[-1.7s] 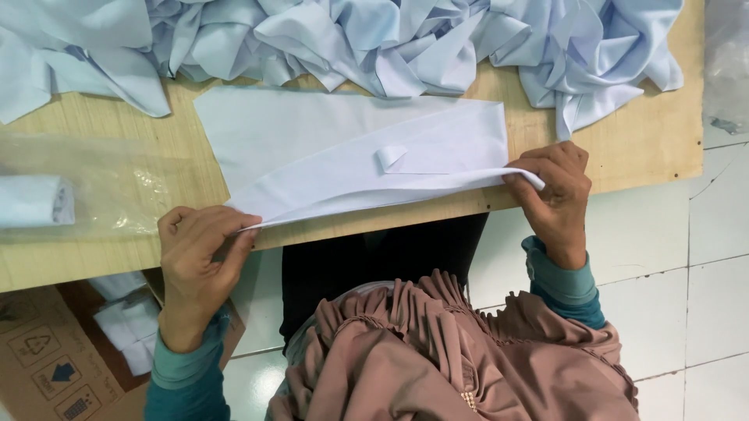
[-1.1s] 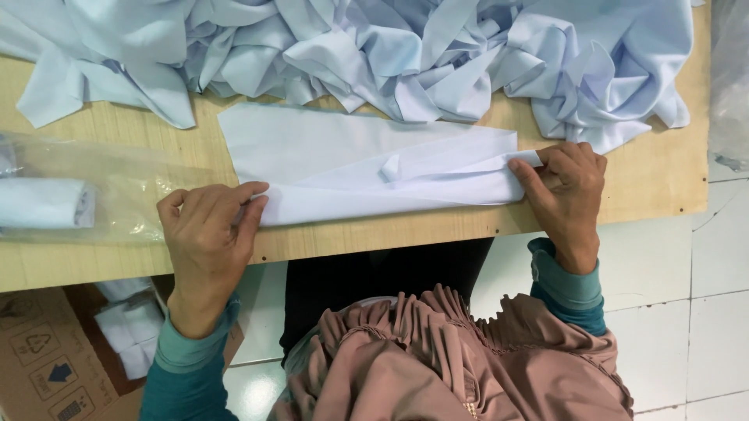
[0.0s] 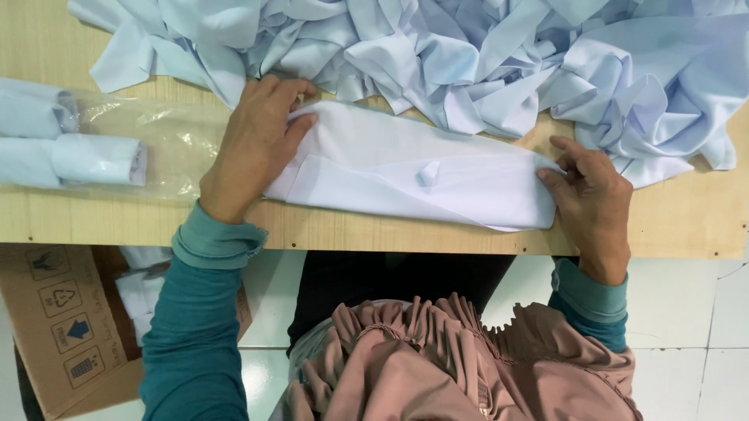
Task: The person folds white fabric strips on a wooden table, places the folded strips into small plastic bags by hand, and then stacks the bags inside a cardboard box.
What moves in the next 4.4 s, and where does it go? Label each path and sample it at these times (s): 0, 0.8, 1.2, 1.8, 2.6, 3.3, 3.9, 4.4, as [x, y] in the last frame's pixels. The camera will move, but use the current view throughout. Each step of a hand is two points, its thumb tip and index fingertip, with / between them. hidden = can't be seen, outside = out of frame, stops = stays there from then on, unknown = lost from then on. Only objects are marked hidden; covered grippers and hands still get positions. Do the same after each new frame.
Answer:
white fabric strip: [412, 170] [415, 194] stops
left hand: [311, 119]/[313, 93] [268, 167]/[297, 154] [261, 190]/[293, 178] [348, 216]/[370, 200] [408, 196]/[406, 189] [412, 184]/[407, 180] [403, 206]/[400, 196] [396, 203]/[396, 194]
right hand: [545, 172]/[556, 146] [560, 187]/[557, 182] [560, 201]/[557, 198] [510, 224]/[513, 215] [431, 220]/[440, 214] [428, 209]/[422, 204] [504, 216]/[507, 210] [548, 204]/[543, 202]

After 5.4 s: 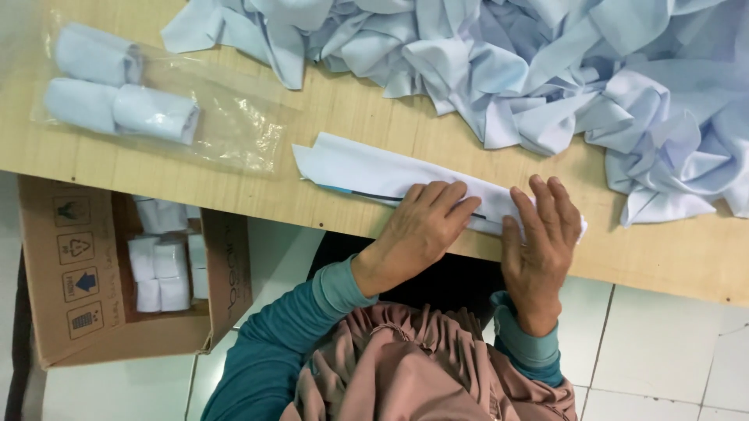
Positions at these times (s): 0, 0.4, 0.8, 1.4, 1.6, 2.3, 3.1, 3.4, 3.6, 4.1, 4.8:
white fabric strip: [435, 187] [435, 195] [435, 192] [431, 194] [434, 196] [431, 198] [432, 188] [420, 185] stops
left hand: [468, 220]/[476, 202] [418, 218]/[401, 165] [413, 209]/[401, 163] [473, 215]/[490, 194] [473, 219]/[492, 200] [500, 221]/[523, 210] [510, 213]/[542, 188] [499, 199]/[533, 167] [506, 199]/[530, 169] [499, 204]/[507, 196] [489, 219]/[502, 191]
right hand: [511, 218]/[512, 192] [470, 214]/[482, 178] [468, 212]/[482, 177] [517, 229]/[525, 201] [589, 233]/[590, 213] [554, 222]/[571, 223] [538, 207]/[574, 164] [514, 204]/[544, 158] [537, 205]/[549, 159] [549, 216]/[569, 179] [496, 224]/[518, 206]

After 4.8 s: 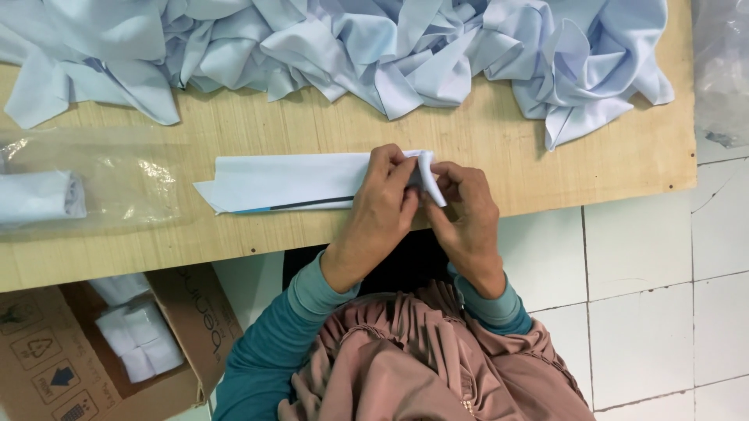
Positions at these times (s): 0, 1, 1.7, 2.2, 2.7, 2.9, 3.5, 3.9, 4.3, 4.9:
white fabric strip: [330, 181] [318, 181] [313, 182] [342, 190] [328, 196] [323, 198] [323, 198] [325, 198] [325, 199] [346, 184]
left hand: [415, 191]/[417, 159] [384, 167]/[396, 142] [359, 184]/[362, 175] [387, 189]/[392, 175] [380, 200]/[383, 200] [377, 196]/[369, 183] [373, 183]/[371, 154] [372, 180]/[370, 151] [368, 181]/[369, 151] [308, 192]/[326, 177]
right hand: [424, 193]/[436, 170] [408, 205]/[401, 179] [391, 188]/[400, 157] [415, 162]/[421, 131] [407, 188]/[400, 158] [405, 190]/[390, 159] [406, 201]/[395, 172] [389, 202]/[380, 193] [378, 177]/[398, 136] [365, 138]/[346, 94]

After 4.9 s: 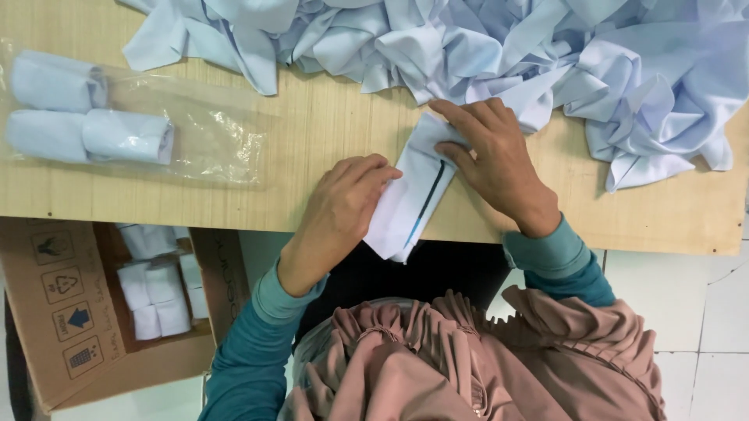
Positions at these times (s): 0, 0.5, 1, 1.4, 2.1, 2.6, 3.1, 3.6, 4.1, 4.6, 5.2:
white fabric strip: [415, 185] [419, 171] [421, 177] [422, 180] [424, 180] [426, 179] [423, 180] [423, 174] [425, 169] stops
left hand: [383, 184]/[401, 174] [405, 175]/[417, 167] [406, 171]/[420, 162] [410, 169]/[423, 155] [424, 159]/[422, 157] [417, 164]/[424, 156] [391, 207]/[406, 198] [404, 229]/[405, 207] [414, 202]/[398, 198] [407, 195]/[415, 189] [405, 189]/[418, 179]
right hand: [439, 145]/[434, 102] [425, 126]/[417, 92] [422, 141]/[407, 100] [442, 162]/[423, 118] [467, 164]/[449, 157] [460, 207]/[443, 201] [451, 212]/[444, 205] [449, 207]/[447, 203] [443, 195]/[446, 189] [436, 187]/[439, 184] [442, 204]/[436, 183]

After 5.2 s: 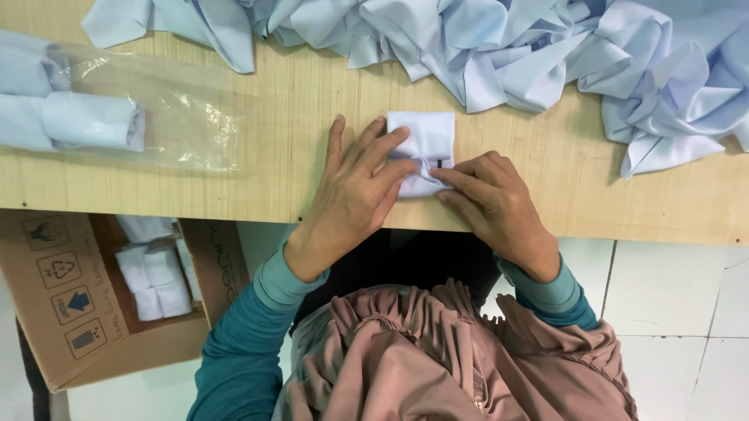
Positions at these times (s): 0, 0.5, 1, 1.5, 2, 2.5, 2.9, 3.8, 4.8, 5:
white fabric strip: [421, 153] [421, 151] [421, 150] [422, 140] [426, 137] [413, 135] [308, 141] [249, 174] [191, 140] [200, 122]
clear plastic bag with fabric rolls: [116, 106] [116, 106] [116, 106] [116, 106] [116, 106] [116, 106] [116, 106] [116, 106] [126, 113] [162, 115]
left hand: [401, 177]/[413, 167] [419, 194]/[416, 176] [417, 183]/[415, 169] [422, 180]/[411, 155] [415, 141]/[417, 119] [405, 137]/[405, 100] [303, 163]/[287, 120] [247, 192]/[223, 151] [212, 171]/[189, 151] [238, 184]/[232, 166]
right hand: [440, 193]/[433, 170] [438, 178]/[436, 162] [433, 191]/[438, 165] [444, 156]/[441, 151] [450, 128]/[439, 125] [415, 145]/[414, 100] [319, 161]/[310, 124] [260, 173]/[245, 135] [224, 146]/[207, 128] [240, 145]/[221, 131]

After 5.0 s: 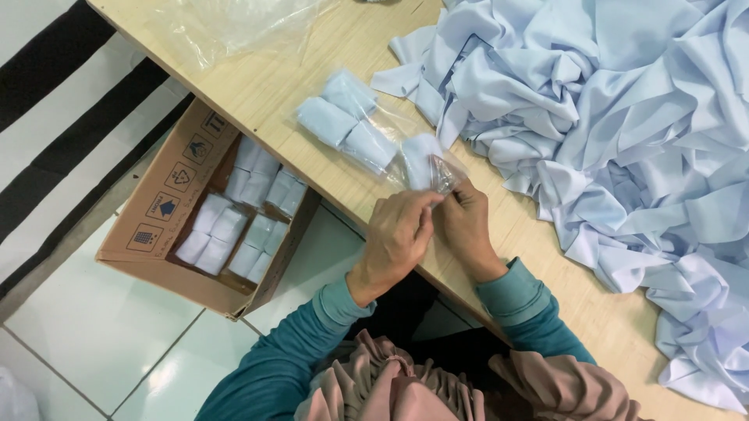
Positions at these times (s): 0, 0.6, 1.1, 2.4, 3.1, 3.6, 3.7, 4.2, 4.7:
white fabric strip: [421, 160] [419, 175] [412, 160] [411, 135] [468, 132] [485, 192] [481, 199] [480, 206] [484, 184]
clear plastic bag with fabric rolls: [372, 140] [380, 160] [380, 158] [392, 147] [458, 142] [493, 180] [493, 183] [502, 171] [496, 180]
left hand: [427, 207]/[444, 194] [404, 179]/[392, 143] [406, 179]/[389, 139] [419, 152]/[430, 123] [494, 136]/[480, 119] [511, 134]/[486, 155] [505, 141]/[479, 156] [503, 157]/[500, 118] [483, 211]/[504, 158]
right hand: [434, 186]/[426, 172] [444, 185]/[425, 166] [440, 180]/[433, 163] [480, 169]/[473, 141] [536, 165]/[519, 122] [599, 148]/[562, 142] [598, 157]/[562, 159] [594, 161]/[625, 136] [571, 184]/[550, 160]

